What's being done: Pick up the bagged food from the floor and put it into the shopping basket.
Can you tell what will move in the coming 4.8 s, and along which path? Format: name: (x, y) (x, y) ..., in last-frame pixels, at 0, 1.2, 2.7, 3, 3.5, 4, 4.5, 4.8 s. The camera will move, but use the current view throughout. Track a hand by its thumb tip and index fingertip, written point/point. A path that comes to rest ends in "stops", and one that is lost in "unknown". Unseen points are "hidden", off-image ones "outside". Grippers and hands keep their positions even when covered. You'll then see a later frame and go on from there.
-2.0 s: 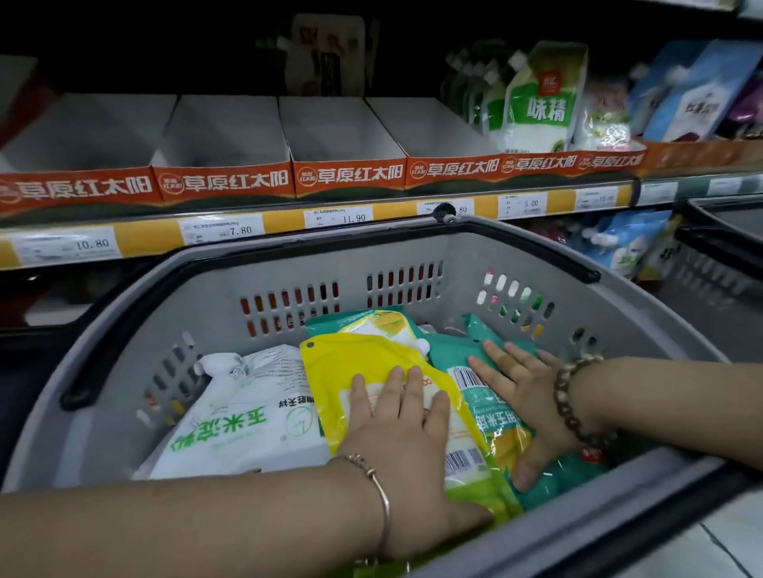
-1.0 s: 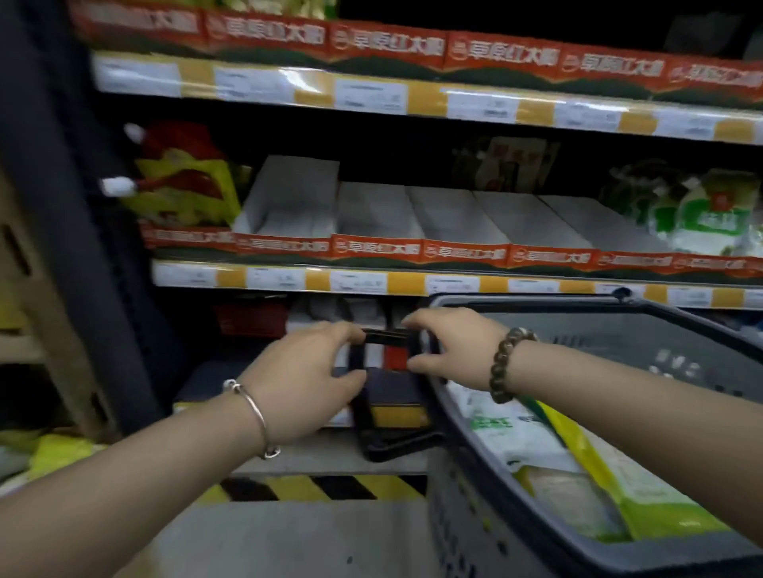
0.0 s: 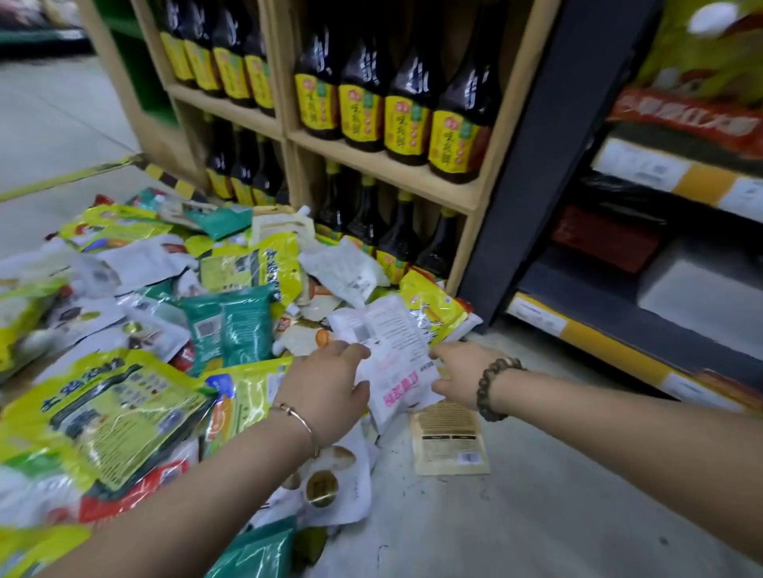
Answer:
white sweet potato starch bag with pink print: (384, 355) (382, 366) (197, 474) (227, 439) (299, 384) (414, 351) (538, 339) (747, 365)
yellow-green spouted seasoning pouch: (244, 399) (244, 399) (269, 407) (313, 375) (409, 343) (565, 320) (756, 297) outside
left hand: (366, 372)/(370, 340) (349, 395)/(341, 389) (197, 489)/(198, 472) (228, 448)/(230, 428) (295, 392)/(298, 377) (404, 355)/(409, 334) (514, 341)/(521, 317) (685, 349)/(692, 330)
right hand: (427, 377)/(427, 351) (399, 361)/(399, 351) (254, 402)/(290, 379) (325, 361)/(336, 358) (442, 338)/(448, 319) (597, 317)/(615, 295) outside outside

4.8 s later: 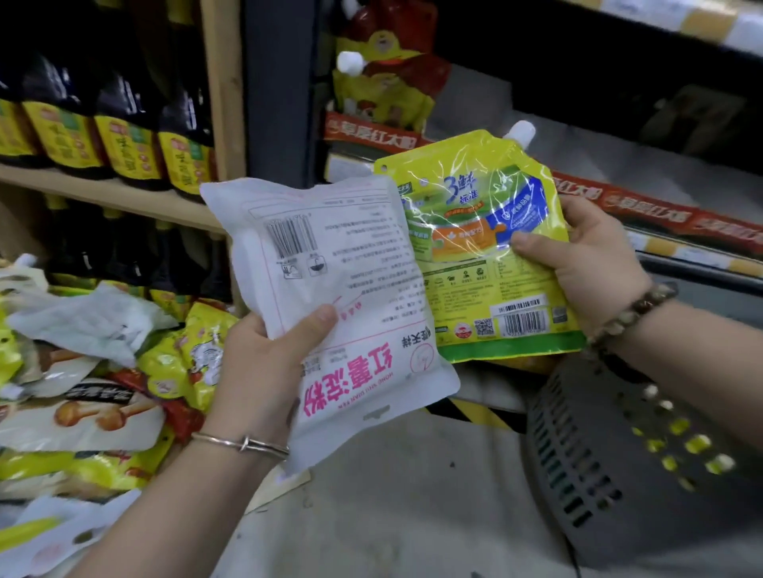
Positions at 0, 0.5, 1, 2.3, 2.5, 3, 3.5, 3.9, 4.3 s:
white sweet potato starch bag with pink print: (334, 310) (620, 276) (736, 339) (715, 428) (707, 427) (728, 426) hidden hidden hidden
yellow-green spouted seasoning pouch: (483, 248) (752, 235) outside outside outside outside stops
left hand: (341, 310)/(343, 294) (600, 229)/(598, 220) (748, 298)/(711, 294) outside/(760, 378) outside/(754, 384) (751, 377)/(718, 298) (459, 330)/(440, 247) (198, 408)/(177, 331) (60, 497)/(46, 430)
right hand: (512, 234)/(529, 206) outside outside outside/(737, 371) outside/(734, 369) (747, 393)/(712, 321) (483, 303)/(465, 251) (255, 385)/(246, 348) (145, 504)/(137, 463)

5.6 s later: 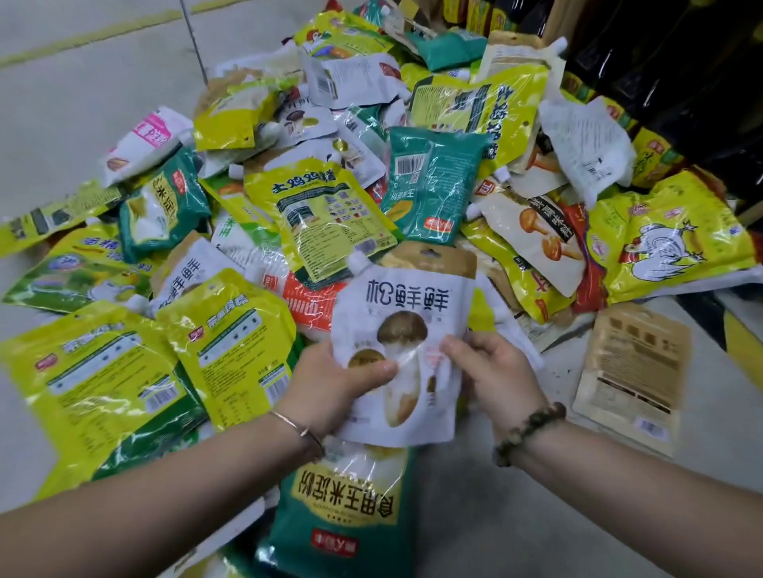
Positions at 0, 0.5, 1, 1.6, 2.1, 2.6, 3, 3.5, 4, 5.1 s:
white spouted pouch with mushroom picture: (399, 346) (298, 333) (350, 321) (587, 288) outside hidden hidden hidden hidden hidden
teal corn starch bag: (346, 503) (346, 481) (452, 428) outside hidden hidden hidden hidden hidden hidden
left hand: (386, 368)/(379, 347) (293, 351)/(285, 337) (357, 340)/(349, 322) (589, 301)/(594, 290) outside unknown
right hand: (440, 345)/(452, 349) (350, 461)/(369, 472) (492, 398)/(485, 405) outside unknown

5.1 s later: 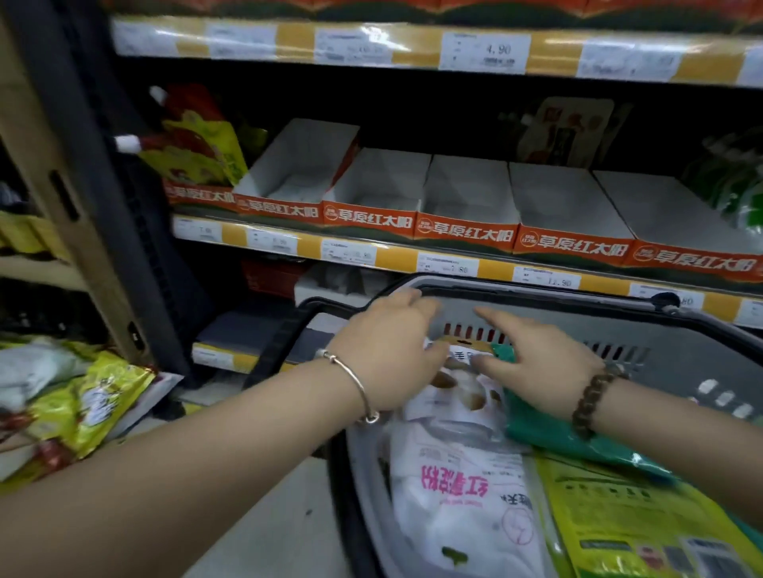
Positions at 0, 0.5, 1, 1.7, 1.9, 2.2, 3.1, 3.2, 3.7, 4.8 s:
left hand: (448, 330)/(445, 293) outside outside unknown
right hand: (464, 348)/(465, 294) outside outside outside outside outside outside outside outside outside

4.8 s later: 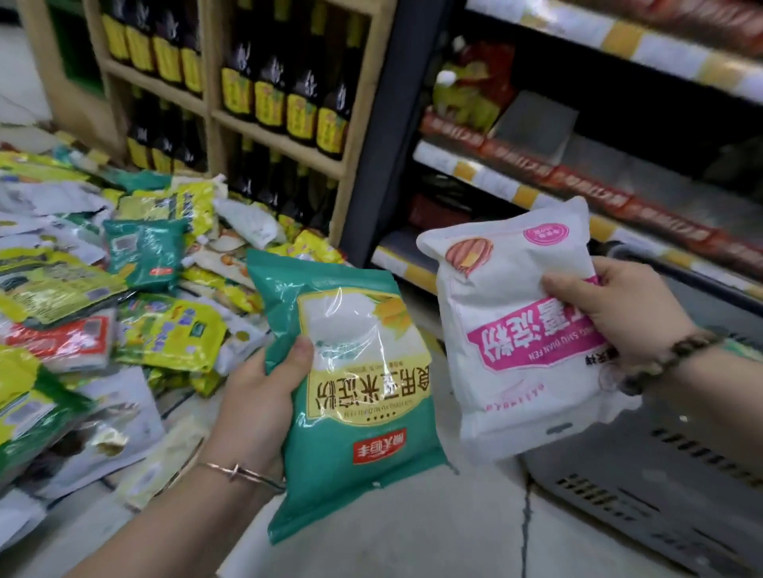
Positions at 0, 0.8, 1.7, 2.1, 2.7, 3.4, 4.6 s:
teal corn starch bag: (352, 381) outside outside outside outside stops
white sweet potato starch bag with pink print: (531, 328) outside outside outside outside stops
left hand: (309, 338)/(323, 339) outside outside outside outside (383, 342)/(363, 304) outside
right hand: (538, 271)/(538, 282) outside outside outside outside (426, 308)/(411, 285) outside

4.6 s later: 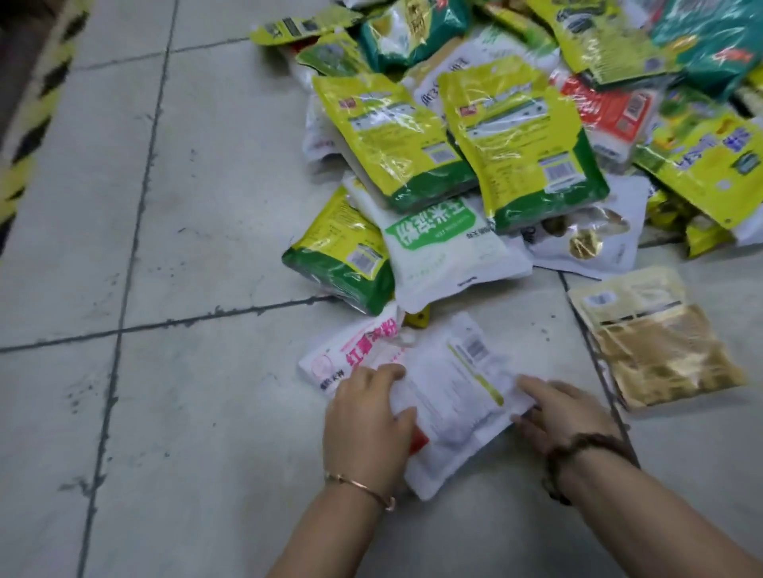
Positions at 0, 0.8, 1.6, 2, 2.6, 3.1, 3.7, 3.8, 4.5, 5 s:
white pouch with red label: (451, 403) (335, 418) (400, 414) (544, 388) outside hidden hidden hidden hidden hidden
white sweet potato starch bag with pink print: (354, 352) (415, 390) (572, 410) outside hidden hidden hidden hidden hidden hidden
left hand: (412, 409)/(408, 373) (336, 437)/(333, 424) (401, 437)/(403, 421) (537, 405)/(546, 392) outside unknown
right hand: (504, 377)/(515, 381) (395, 382)/(441, 323) (556, 416)/(574, 392) outside unknown

